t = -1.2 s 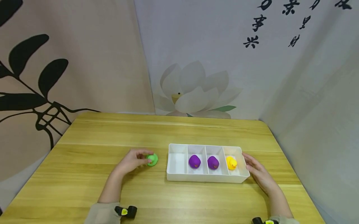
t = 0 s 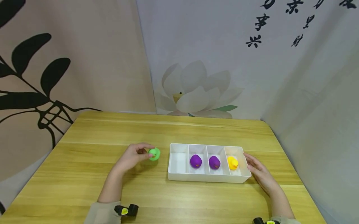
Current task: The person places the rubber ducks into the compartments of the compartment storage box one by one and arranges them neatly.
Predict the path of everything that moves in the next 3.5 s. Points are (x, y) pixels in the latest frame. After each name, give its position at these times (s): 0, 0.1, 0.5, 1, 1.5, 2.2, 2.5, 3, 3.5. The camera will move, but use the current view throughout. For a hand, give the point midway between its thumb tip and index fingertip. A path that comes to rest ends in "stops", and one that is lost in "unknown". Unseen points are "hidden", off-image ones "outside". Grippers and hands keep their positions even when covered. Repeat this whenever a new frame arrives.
green rubber duck: (154, 154) (155, 154) (160, 150) (169, 149) (176, 153) (178, 160) stops
left hand: (151, 152) (151, 151) (156, 148) (166, 147) (173, 152) (178, 158) (178, 159) (178, 161) (177, 162)

